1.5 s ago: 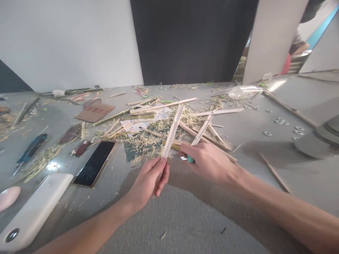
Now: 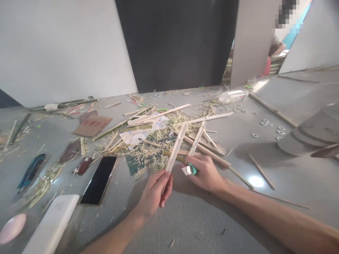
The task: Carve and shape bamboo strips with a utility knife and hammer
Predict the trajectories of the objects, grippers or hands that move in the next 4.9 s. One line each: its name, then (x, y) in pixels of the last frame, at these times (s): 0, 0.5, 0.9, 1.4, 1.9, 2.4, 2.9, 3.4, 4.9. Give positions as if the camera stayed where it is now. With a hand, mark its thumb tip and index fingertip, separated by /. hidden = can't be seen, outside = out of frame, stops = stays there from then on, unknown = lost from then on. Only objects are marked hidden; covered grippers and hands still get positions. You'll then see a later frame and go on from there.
long flat bamboo strip: (174, 154) (182, 160) (168, 144) (144, 164) (141, 165) (136, 166) (142, 171) (143, 172) (175, 190)
black and teal utility knife: (193, 169) (217, 137) (222, 135) (201, 160) (203, 165) (185, 192) (194, 194) (196, 181) (206, 177)
left hand: (170, 171)/(171, 188) (175, 176)/(172, 193) (141, 151)/(143, 158) (154, 161)/(156, 158) (147, 160)/(154, 165) (148, 162)/(153, 171) (151, 164)/(158, 176) (154, 165)/(160, 178) (172, 191)/(172, 189)
right hand: (185, 166)/(189, 171) (198, 133)/(201, 136) (208, 127)/(216, 130) (183, 156)/(191, 161) (188, 159)/(188, 146) (190, 193)/(175, 165) (191, 187)/(178, 175) (192, 177)/(184, 175) (202, 176)/(198, 177)

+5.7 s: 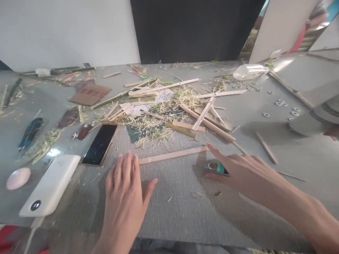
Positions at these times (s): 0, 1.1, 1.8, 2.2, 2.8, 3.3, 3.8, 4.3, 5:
long flat bamboo strip: (171, 155) (163, 156) stops
black and teal utility knife: (222, 168) (161, 115) (193, 134) (191, 135) (186, 133) (185, 135) (184, 135) (183, 135) (181, 136)
small wooden-handled chisel: (154, 115) (152, 114) (172, 143) (172, 142) (170, 141) (169, 142) stops
left hand: (156, 179)/(141, 155) (174, 180)/(170, 156) (172, 185)/(174, 159) stops
right hand: (210, 171)/(207, 145) (157, 119)/(159, 112) (181, 138)/(183, 142) (180, 139)/(186, 144) (176, 140)/(182, 143) (176, 141)/(186, 144) (177, 141)/(189, 143) (178, 141)/(190, 142) (176, 142)/(186, 144)

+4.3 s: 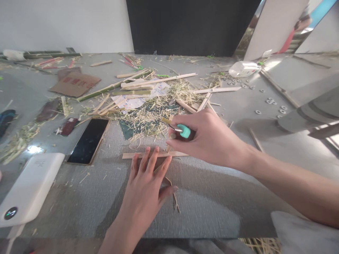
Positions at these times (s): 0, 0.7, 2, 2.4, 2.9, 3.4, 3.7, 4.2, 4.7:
black and teal utility knife: (184, 131) (181, 132) (205, 137) (210, 138) (219, 145) stops
wooden-handled hammer: (189, 108) (189, 108) (189, 108) (189, 108) (193, 110) (232, 73) hidden hidden hidden
left hand: (171, 182)/(171, 156) (171, 183)/(170, 156) (174, 146)/(170, 153) stops
right hand: (178, 137)/(192, 139) (175, 138)/(188, 141) (197, 141)/(199, 136) (199, 135)/(201, 134) (187, 113)/(188, 106) (210, 78)/(209, 83) outside/(291, 18) (214, 117)/(239, 122) (227, 105)/(254, 116)

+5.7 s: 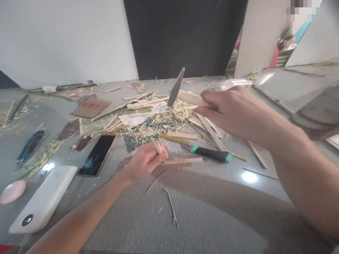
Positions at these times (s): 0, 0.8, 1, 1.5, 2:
long flat bamboo strip: (165, 163) (153, 138) (153, 136) (135, 129) (141, 133)
wooden-handled hammer: (200, 101) (190, 131) (189, 131) (183, 140) (177, 142)
small wooden-handled chisel: (159, 150) (127, 128) (126, 128) (117, 126) (117, 127)
short brown wooden slat: (183, 135) (183, 135) (183, 135) (177, 150) (165, 171)
left hand: (166, 153)/(166, 161) (131, 123)/(138, 134) (129, 122)/(136, 132) (115, 114)/(120, 127) (117, 119)/(126, 132)
right hand: (197, 110)/(215, 115) (186, 140)/(189, 136) (189, 140)/(192, 136) (185, 152)/(190, 146) (176, 150)/(181, 149)

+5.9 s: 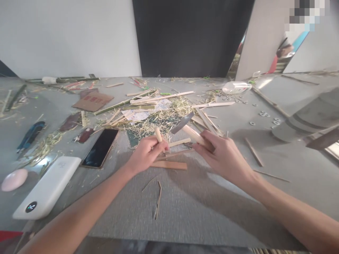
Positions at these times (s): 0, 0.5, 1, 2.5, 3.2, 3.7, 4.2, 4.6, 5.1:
long flat bamboo strip: (167, 155) (167, 154) (168, 163) (167, 168) (167, 168) (167, 168) (169, 159) (169, 148) (175, 151)
wooden-handled hammer: (200, 140) (202, 134) (222, 124) (217, 138) (208, 159) (206, 152) (210, 130) (202, 134) (212, 137)
small wooden-handled chisel: (160, 139) (155, 140) (167, 150) (171, 158) (172, 156) (172, 154) (164, 142) (153, 137) (154, 135)
left hand: (168, 143)/(167, 153) (161, 132)/(161, 145) (175, 157)/(174, 163) (178, 163)/(170, 170) (177, 163)/(170, 170) (178, 162)/(170, 169) (171, 146)/(170, 157) (159, 129)/(160, 143) (163, 136)/(165, 149)
right hand: (195, 144)/(211, 150) (195, 142)/(203, 146) (215, 124)/(214, 133) (232, 151)/(247, 159) (228, 167)/(232, 174) (222, 164)/(234, 173) (209, 132)/(224, 143) (194, 140)/(206, 145) (202, 134)/(201, 142)

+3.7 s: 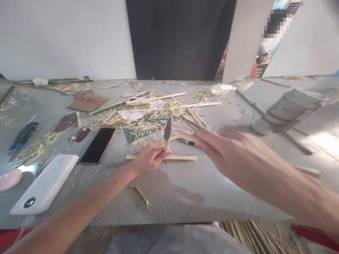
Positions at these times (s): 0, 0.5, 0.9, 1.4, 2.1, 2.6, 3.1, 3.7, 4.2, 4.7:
long flat bamboo strip: (162, 157) (163, 150) (163, 141) (168, 142) (167, 149) (166, 154) (163, 158) (162, 159) (162, 157) (163, 156)
wooden-handled hammer: (193, 138) (197, 123) (192, 128) (199, 129) (195, 140) (191, 150) (190, 150) (190, 151) (189, 149) (189, 147)
small wooden-handled chisel: (166, 146) (158, 136) (149, 131) (149, 129) (158, 151) (157, 149) (153, 141) (147, 132) (152, 141) (152, 144)
left hand: (171, 152)/(165, 160) (165, 139)/(164, 149) (154, 124)/(155, 136) (157, 129)/(160, 141) (165, 150)/(165, 152) (162, 154)/(166, 155) (160, 146)/(163, 150) (152, 132)/(155, 137) (159, 146)/(162, 148) (160, 149)/(163, 150)
right hand: (204, 145)/(213, 152) (197, 124)/(209, 133) (185, 132)/(195, 137) (191, 127)/(191, 135) (186, 147)/(189, 149) (186, 157)/(194, 161) (184, 156)/(195, 160) (186, 157)/(195, 160) (183, 153)/(196, 157) (184, 151)/(195, 155)

